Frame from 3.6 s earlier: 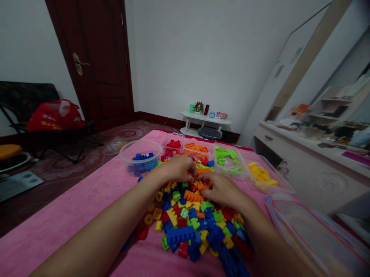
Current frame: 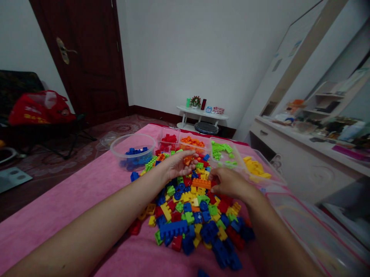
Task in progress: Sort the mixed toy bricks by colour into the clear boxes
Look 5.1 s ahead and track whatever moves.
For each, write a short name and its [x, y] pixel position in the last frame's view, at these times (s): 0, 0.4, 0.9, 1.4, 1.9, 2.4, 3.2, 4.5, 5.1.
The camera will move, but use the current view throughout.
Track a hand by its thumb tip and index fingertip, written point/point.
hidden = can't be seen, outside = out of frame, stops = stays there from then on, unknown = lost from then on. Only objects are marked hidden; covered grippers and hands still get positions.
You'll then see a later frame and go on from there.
bunch of orange bricks: [189, 160] [203, 176] [204, 181] [202, 164] [189, 160] [194, 136] hidden hidden hidden
bunch of green bricks: hidden hidden hidden hidden hidden hidden hidden [200, 166] [235, 161]
left hand: [195, 153]/[197, 156] [206, 181]/[205, 175] [201, 182]/[197, 182] [199, 157]/[206, 160] [194, 148]/[198, 150] [201, 119]/[198, 127] [164, 171]/[167, 164] [203, 156]/[204, 156] [173, 192]/[177, 190]
right hand: [216, 189]/[213, 186] [219, 198]/[216, 191] [219, 195]/[214, 194] [218, 160]/[216, 162] [223, 149]/[221, 148] [226, 148]/[223, 148] [202, 179]/[198, 174] [198, 162]/[200, 162] [236, 148]/[236, 151]

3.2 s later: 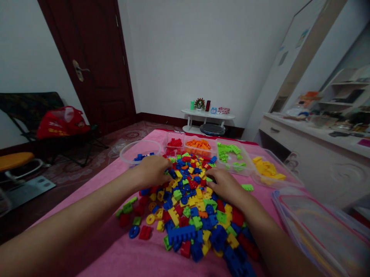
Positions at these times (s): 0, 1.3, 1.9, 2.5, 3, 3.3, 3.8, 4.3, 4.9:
bunch of green bricks: hidden [205, 170] [242, 163] [216, 178] [233, 170] [249, 148] hidden hidden hidden
left hand: [170, 176]/[173, 169] [207, 159]/[209, 159] [179, 197]/[183, 195] [205, 163]/[204, 157] [210, 173]/[212, 168] [212, 187]/[213, 181] [215, 195]/[216, 191] [205, 210]/[211, 206] [209, 212]/[213, 203]
right hand: [209, 182]/[205, 178] [203, 165]/[205, 165] [241, 149]/[242, 152] [210, 160]/[209, 162] [230, 152]/[233, 158] [250, 137]/[251, 144] [234, 177]/[230, 175] [235, 190]/[226, 184] [225, 186]/[224, 184]

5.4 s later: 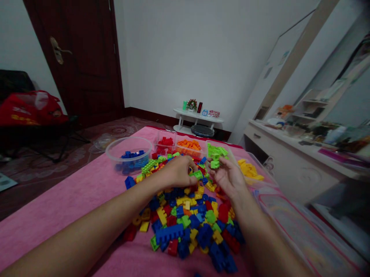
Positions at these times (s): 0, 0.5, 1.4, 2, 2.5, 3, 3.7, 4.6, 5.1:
bunch of green bricks: [214, 163] [212, 167] [208, 175] [222, 159] hidden hidden hidden hidden hidden
bunch of green bricks: hidden hidden hidden hidden hidden hidden [197, 179] [200, 163] [199, 168]
left hand: [195, 179]/[196, 174] [209, 173]/[215, 165] [197, 167]/[207, 155] [192, 156]/[197, 149] [176, 132]/[179, 128] [171, 130]/[177, 128] [181, 154]/[184, 153] [191, 150]/[192, 146] [193, 161]/[202, 156]

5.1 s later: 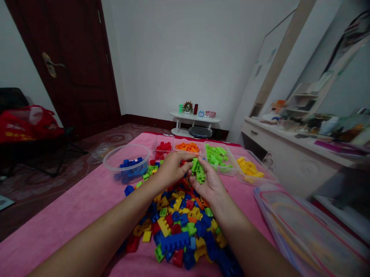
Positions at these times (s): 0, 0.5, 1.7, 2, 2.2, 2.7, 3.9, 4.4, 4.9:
bunch of green bricks: [198, 171] [224, 153] hidden hidden hidden hidden hidden hidden hidden
bunch of small blue bricks: hidden hidden hidden [195, 178] [196, 176] [195, 160] hidden hidden hidden
left hand: [192, 164]/[200, 158] [190, 163]/[196, 161] [188, 185]/[194, 178] [191, 184]/[194, 176] [189, 184]/[191, 182] [188, 160]/[191, 164] [159, 145]/[159, 141] [179, 175]/[185, 172] [186, 176]/[186, 175]
right hand: [197, 158]/[194, 159] [230, 141]/[224, 141] [203, 184]/[203, 175] [201, 183]/[200, 174] [203, 183]/[201, 178] [196, 164]/[196, 159] [202, 173]/[199, 170] [206, 180]/[201, 177] [203, 181]/[199, 174]

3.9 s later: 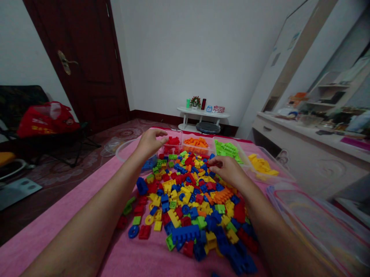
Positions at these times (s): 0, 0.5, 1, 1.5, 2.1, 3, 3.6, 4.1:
bunch of small yellow bricks: hidden hidden hidden hidden [198, 175] [193, 164] [188, 163] [193, 164]
left hand: [168, 139]/[168, 136] [188, 169]/[194, 167] [195, 171]/[195, 170] [194, 179]/[202, 173] [194, 180]/[202, 177] unknown
right hand: [212, 168]/[208, 166] [216, 176]/[210, 172] [212, 177]/[208, 170] [209, 180]/[202, 172] [206, 182]/[204, 174] [201, 160]/[198, 151] [202, 185]/[197, 179] [202, 162]/[197, 153]

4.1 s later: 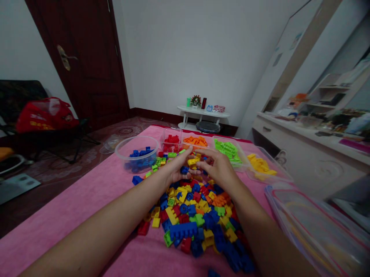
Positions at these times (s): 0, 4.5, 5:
bunch of small yellow bricks: [193, 162] [196, 157] [236, 154]
left hand: [195, 148]/[201, 159] [195, 140]/[203, 150] [194, 138]/[202, 145]
right hand: [201, 160]/[196, 151] [204, 154]/[199, 154] [246, 146]/[234, 142]

